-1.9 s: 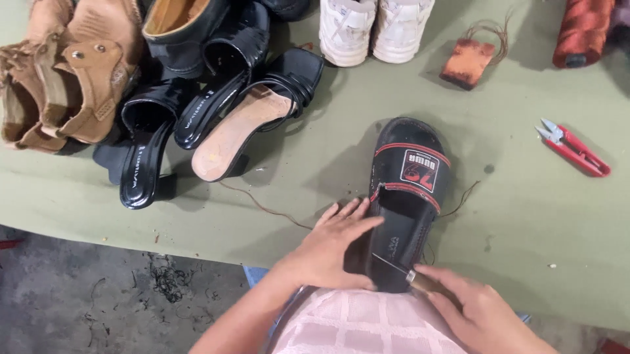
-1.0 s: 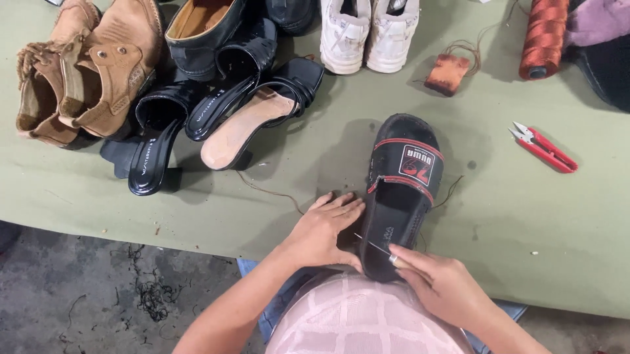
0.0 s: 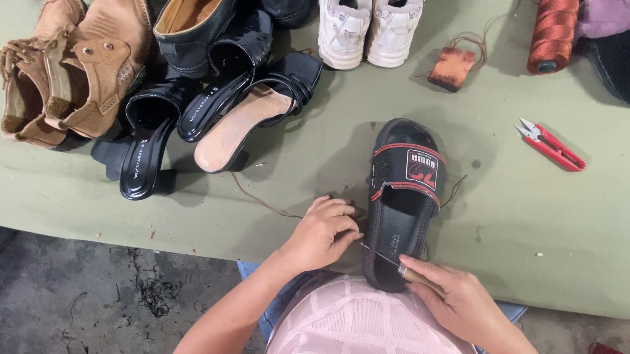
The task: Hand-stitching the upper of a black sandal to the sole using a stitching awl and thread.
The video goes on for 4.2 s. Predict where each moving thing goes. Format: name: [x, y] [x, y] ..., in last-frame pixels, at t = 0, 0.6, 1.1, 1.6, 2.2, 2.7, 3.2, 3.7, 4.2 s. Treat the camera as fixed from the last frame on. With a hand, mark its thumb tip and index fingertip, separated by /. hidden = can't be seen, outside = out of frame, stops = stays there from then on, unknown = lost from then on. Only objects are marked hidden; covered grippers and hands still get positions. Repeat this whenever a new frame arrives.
wooden-handled stitching awl: [408, 272] [408, 269] [409, 269] [409, 269] [407, 269] [409, 268] [409, 277] [418, 281] [422, 285]
brown stitching thread: [283, 213] [323, 232] [281, 222] [286, 213] [269, 209] [288, 218] stops
left hand: [359, 233]/[355, 234] [313, 229]/[316, 224] [351, 247]/[351, 248] [360, 233]/[358, 234] [331, 239]/[327, 241] [339, 252]/[342, 225] [383, 271]/[397, 232] stops
right hand: [414, 287]/[401, 257] [419, 279]/[403, 255] [416, 282]/[402, 256] [415, 282]/[401, 256] [416, 280]/[401, 255] [417, 276]/[401, 253] [418, 286]/[400, 265] [430, 290]/[409, 271] [428, 304]/[417, 268]

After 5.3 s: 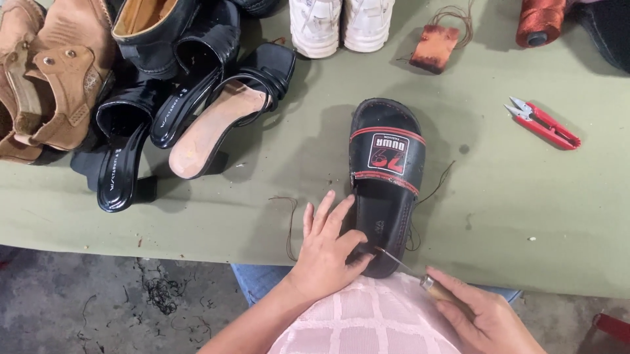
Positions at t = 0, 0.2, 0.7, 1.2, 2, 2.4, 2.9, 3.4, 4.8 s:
wooden-handled stitching awl: [431, 285] [422, 282] [423, 282] [420, 280] [432, 286] [423, 278] [456, 267] [419, 214] [419, 214]
brown stitching thread: [290, 231] [291, 231] [290, 232] [290, 233] [292, 230] [293, 229] [368, 235] [285, 215] [307, 225]
left hand: [368, 254]/[359, 244] [369, 245]/[362, 244] [369, 245]/[361, 256] [372, 250]/[367, 256] [369, 254]/[376, 252] [367, 261]/[376, 257] [356, 248]/[364, 248] [366, 285]/[382, 293] [295, 206]/[300, 206]
right hand: [442, 306]/[431, 272] [434, 303]/[423, 268] [430, 304]/[424, 268] [426, 300]/[420, 262] [440, 306]/[432, 268] [433, 299]/[423, 262] [461, 285]/[456, 248] [363, 298]/[367, 271] [374, 263]/[380, 231]

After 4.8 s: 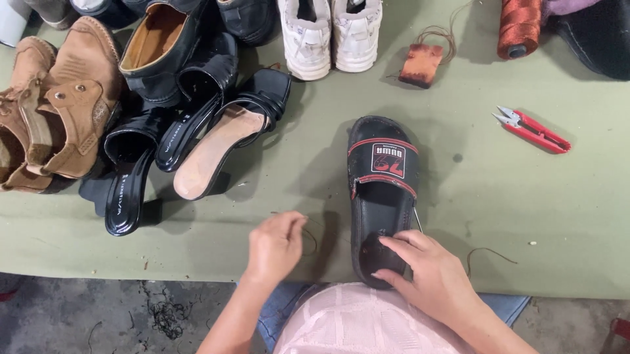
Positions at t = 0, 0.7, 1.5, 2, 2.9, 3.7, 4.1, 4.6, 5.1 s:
red thread snips: [534, 132] [534, 132] [534, 132] [534, 132] [534, 132] [534, 132] [524, 132] [520, 164] [409, 267]
brown stitching thread: [311, 238] [304, 220] [292, 232] [292, 231] [309, 241] [244, 265] [251, 264] [245, 283] [254, 286]
left hand: [298, 219]/[303, 220] [341, 242]/[342, 258] [341, 221]/[347, 231] [351, 210]/[352, 226] [192, 210]/[200, 213] [322, 264]/[322, 248] [336, 266]/[339, 265] [328, 283]/[329, 289] [329, 278]/[336, 277]
right hand: [379, 273]/[382, 241] [382, 259]/[385, 262] [378, 241]/[377, 243] [380, 236]/[381, 247] [480, 277]/[475, 275] [527, 239]/[530, 229] [520, 149]/[537, 133] [514, 182]/[513, 180] [410, 294]/[398, 267]

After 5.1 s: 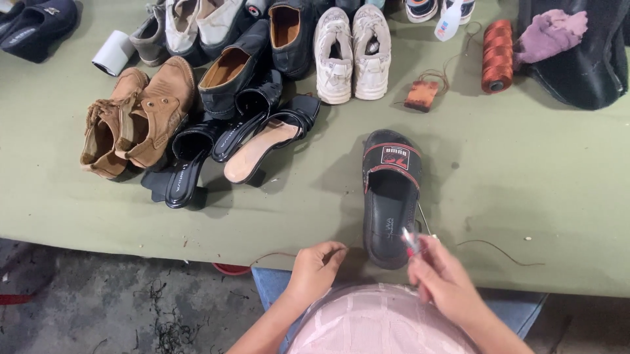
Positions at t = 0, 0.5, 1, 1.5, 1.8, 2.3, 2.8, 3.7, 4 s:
red thread snips: [413, 247] [369, 266] [366, 265] [365, 265] [375, 264] [396, 257] [401, 256] [379, 236] [356, 245]
brown stitching thread: [278, 254] [290, 266] [474, 240] [474, 240] [475, 240] [476, 234] [474, 235] [349, 235] [470, 235]
left hand: [343, 252]/[348, 254] [344, 256]/[355, 255] [346, 262]/[358, 250] [346, 263]/[359, 255] [339, 261]/[350, 254] [335, 254]/[339, 245] [349, 251]/[352, 250] [338, 237]/[345, 244] [337, 238]/[344, 247]
right hand: [414, 261]/[403, 241] [366, 278]/[384, 289] [363, 279]/[378, 284] [364, 279]/[381, 283] [373, 277]/[387, 285] [392, 271]/[398, 274] [396, 270]/[398, 253] [370, 237]/[366, 229] [366, 245]/[353, 240]

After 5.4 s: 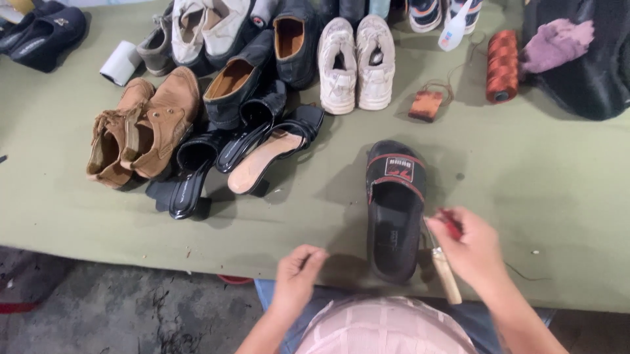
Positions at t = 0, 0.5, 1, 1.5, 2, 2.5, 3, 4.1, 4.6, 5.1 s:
wooden-handled stitching awl: [439, 258] [439, 258] [439, 258] [436, 248] [439, 256] [480, 256] [482, 253] [549, 260] [543, 259] [539, 259]
red thread snips: [449, 223] [507, 197] [492, 188] [503, 194] stops
brown stitching thread: [345, 256] [294, 237] [291, 235] [286, 233] [286, 233] [286, 233] [292, 234] [304, 240] [303, 243] [326, 248]
left hand: [320, 253]/[325, 259] [208, 214]/[208, 214] unknown
right hand: [430, 222]/[434, 216] [501, 198]/[512, 189] [481, 192]/[502, 177] [431, 254]/[429, 242] [436, 269]/[441, 246] [480, 268]/[473, 246] [478, 266]/[479, 241] [541, 270]/[552, 249] unknown

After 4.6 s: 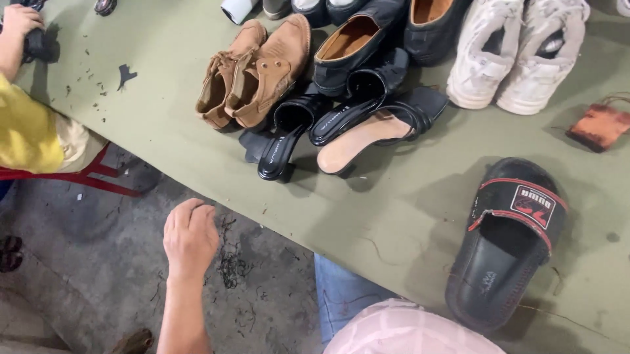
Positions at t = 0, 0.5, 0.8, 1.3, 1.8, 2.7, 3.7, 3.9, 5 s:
wooden-handled stitching awl: outside outside outside outside [601, 352] [517, 323] [519, 322] [518, 322] [504, 301]
brown stitching thread: [375, 249] [395, 258] [395, 258] [328, 223] [373, 257] [324, 233] stops
left hand: [211, 210]/[208, 211] [294, 218]/[296, 211] [368, 222]/[366, 207] [274, 206]/[276, 205] [317, 212]/[315, 208] [444, 293]/[458, 246] [446, 291]/[459, 247] [447, 291]/[459, 247] [443, 287]/[463, 244]

